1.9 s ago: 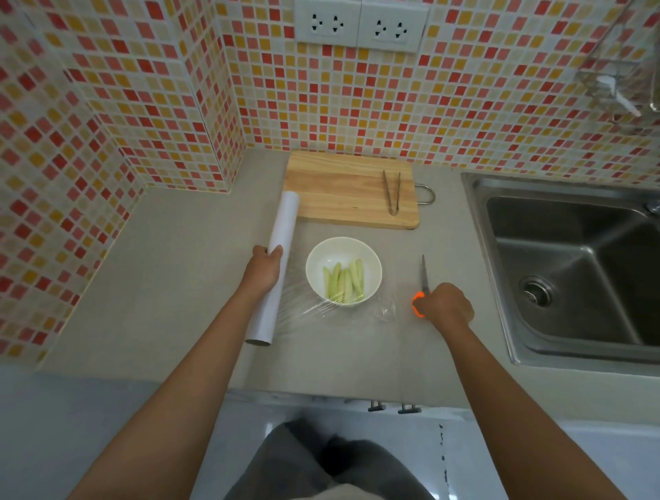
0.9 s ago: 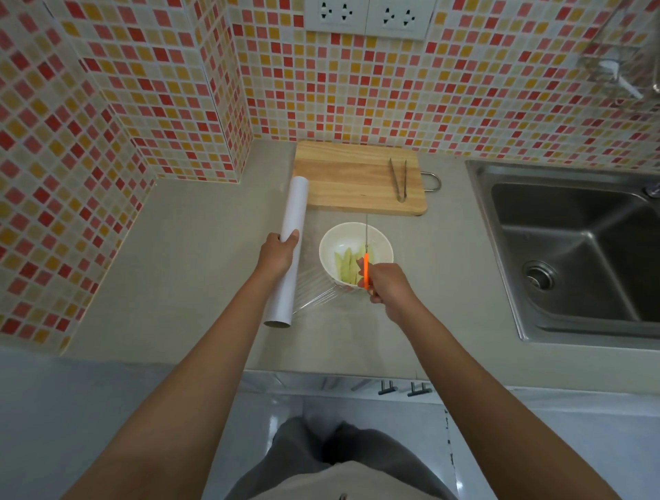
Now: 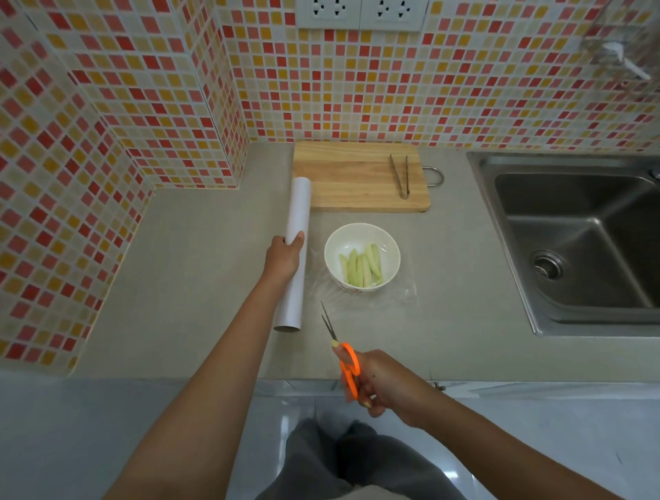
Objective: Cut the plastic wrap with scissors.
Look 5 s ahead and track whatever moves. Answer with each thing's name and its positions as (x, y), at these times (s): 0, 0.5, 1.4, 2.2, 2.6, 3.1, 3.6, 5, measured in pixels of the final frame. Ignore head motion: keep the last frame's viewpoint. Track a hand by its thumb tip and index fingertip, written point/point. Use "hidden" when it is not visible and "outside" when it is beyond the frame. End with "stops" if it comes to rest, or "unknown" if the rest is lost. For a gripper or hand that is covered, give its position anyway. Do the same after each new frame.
orange-handled scissors: (340, 348) (326, 341) (316, 328) (314, 301) (315, 290) (315, 275) (316, 259) (314, 221)
right hand: (333, 342)/(341, 384) (318, 331)/(321, 374) (307, 319)/(306, 351) (307, 292)/(306, 326) (308, 285)/(309, 314) (307, 270)/(309, 301) (308, 253)/(307, 284) (307, 215)/(308, 238)

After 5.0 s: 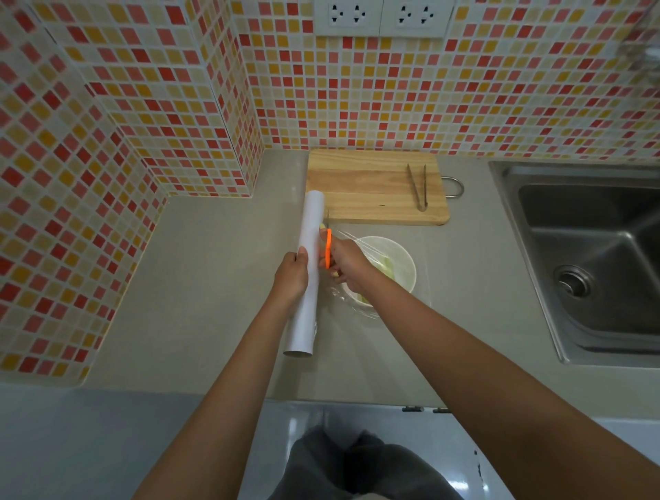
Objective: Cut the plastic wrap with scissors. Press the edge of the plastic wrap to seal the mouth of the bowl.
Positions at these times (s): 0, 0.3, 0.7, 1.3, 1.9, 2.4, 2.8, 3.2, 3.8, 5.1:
white roll of plastic wrap: (307, 270) (308, 270) (306, 269) (307, 276) (298, 284) (304, 293) (304, 292) (305, 290) (308, 286) (310, 267)
orange-handled scissors: (328, 237) (328, 230) (329, 219) (332, 211) (441, 218) (450, 283) (449, 281) stops
left hand: (300, 247)/(304, 261) (300, 247)/(305, 263) (298, 247)/(304, 261) (298, 251)/(304, 266) (297, 265)/(285, 269) (304, 281)/(289, 283) (308, 280)/(281, 272) (307, 275)/(280, 267) (333, 234)/(324, 222) (332, 229)/(333, 244)
right hand: (320, 230)/(321, 254) (321, 223)/(323, 247) (321, 214)/(326, 236) (327, 204)/(329, 227) (432, 231)/(431, 243) (457, 293)/(457, 300) (458, 290)/(455, 298) (457, 287)/(456, 294) (459, 287)/(460, 293) (406, 245)/(407, 262)

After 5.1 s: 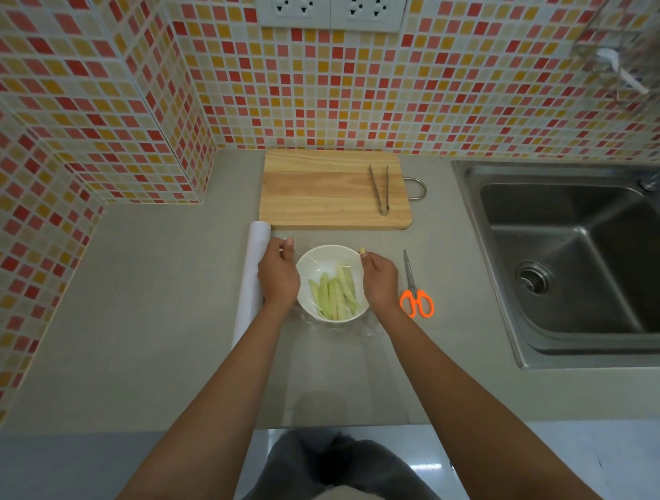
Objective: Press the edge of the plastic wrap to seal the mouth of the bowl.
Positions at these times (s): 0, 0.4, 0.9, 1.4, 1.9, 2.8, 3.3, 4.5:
left hand: (286, 239)/(289, 256) (292, 247)/(292, 262) (303, 256)/(301, 267) (304, 254)/(314, 266) (297, 238)/(315, 245) (306, 240)/(319, 238) (297, 242)/(312, 240) (303, 254)/(304, 286)
right hand: (366, 253)/(367, 272) (371, 257)/(371, 276) (372, 257)/(372, 276) (372, 257)/(372, 277) (373, 259)/(369, 276) (363, 252)/(349, 249) (369, 261)/(353, 257) (384, 268)/(373, 279)

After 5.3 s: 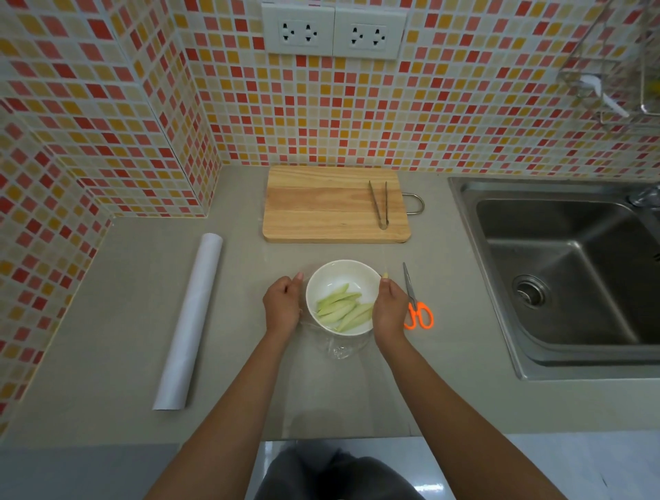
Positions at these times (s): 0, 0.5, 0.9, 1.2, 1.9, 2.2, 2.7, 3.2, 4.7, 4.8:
white bowl of cucumber sticks: (344, 298) (344, 298) (347, 299) (340, 296) (338, 298) (344, 298) (340, 298) (343, 298) (333, 299) (331, 301)
left hand: (299, 275)/(291, 296) (296, 282)/(306, 288) (298, 267)/(305, 254) (296, 250)/(323, 242) (294, 274)/(305, 297) (295, 268)/(305, 288) (302, 273)/(303, 278) (288, 266)/(296, 258) (287, 267)/(315, 269) (287, 259)/(314, 267)
right hand: (384, 279)/(378, 295) (382, 281)/(366, 289) (379, 261)/(368, 257) (370, 272)/(355, 267) (365, 271)/(352, 267) (374, 273)/(361, 268) (373, 273)/(358, 267) (375, 263)/(360, 270) (363, 267)/(348, 284) (365, 266)/(346, 279)

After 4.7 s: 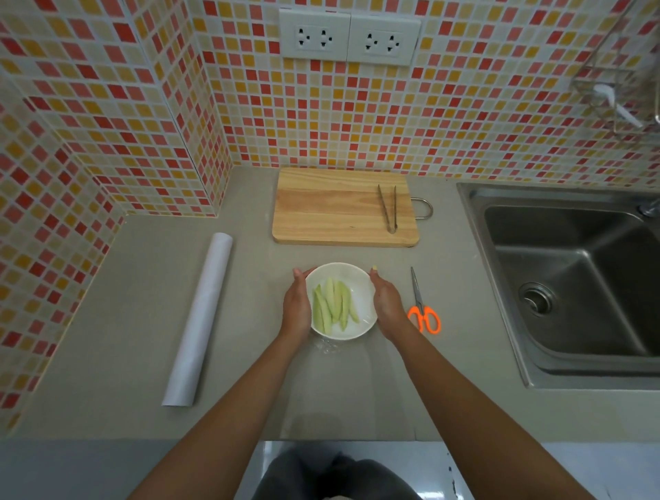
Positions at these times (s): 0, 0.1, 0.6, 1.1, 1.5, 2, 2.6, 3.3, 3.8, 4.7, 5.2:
white bowl of cucumber sticks: (341, 301) (339, 304) (338, 309) (338, 309) (337, 310) (345, 294) (345, 289) (345, 286) (346, 281) (341, 297) (342, 302)
clear sheet of plastic wrap: (341, 303) (339, 305) (338, 310) (338, 310) (337, 310) (345, 294) (345, 289) (345, 286) (346, 281) (341, 297) (342, 302)
left hand: (296, 268)/(324, 271) (297, 261)/(323, 269) (300, 265)/(325, 277) (271, 259)/(306, 260) (283, 262)/(326, 270) (309, 266)/(319, 284) (294, 265)/(303, 290) (296, 247)/(294, 275) (292, 261)/(316, 267) (306, 262)/(325, 265) (310, 256)/(334, 267)
right hand: (372, 271)/(356, 286) (373, 269)/(354, 282) (353, 274)/(343, 284) (367, 263)/(355, 262) (356, 275)/(341, 282) (379, 268)/(363, 270) (378, 264)/(363, 268) (380, 261)/(365, 266) (387, 260)/(371, 269) (369, 262)/(345, 273) (363, 264)/(344, 278)

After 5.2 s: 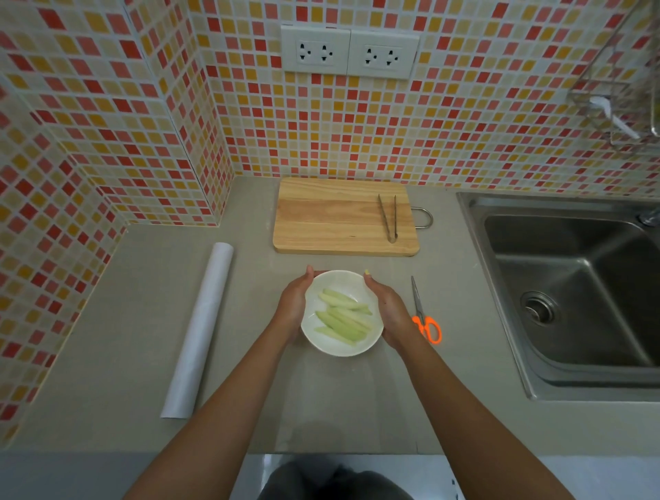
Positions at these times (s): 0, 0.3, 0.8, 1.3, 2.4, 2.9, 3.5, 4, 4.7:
left hand: (311, 266)/(334, 277) (284, 262)/(316, 266) (296, 273)/(326, 279) (310, 271)/(333, 280) (304, 280)/(325, 296) (300, 288)/(320, 290) (300, 273)/(329, 291) (298, 294)/(310, 284) (285, 294)/(299, 283)
right hand: (363, 274)/(345, 288) (376, 279)/(358, 289) (370, 284)/(355, 298) (367, 289)/(353, 283) (367, 292)/(351, 286) (369, 299)/(356, 291) (374, 301)/(367, 305) (366, 282)/(346, 282) (366, 273)/(350, 277)

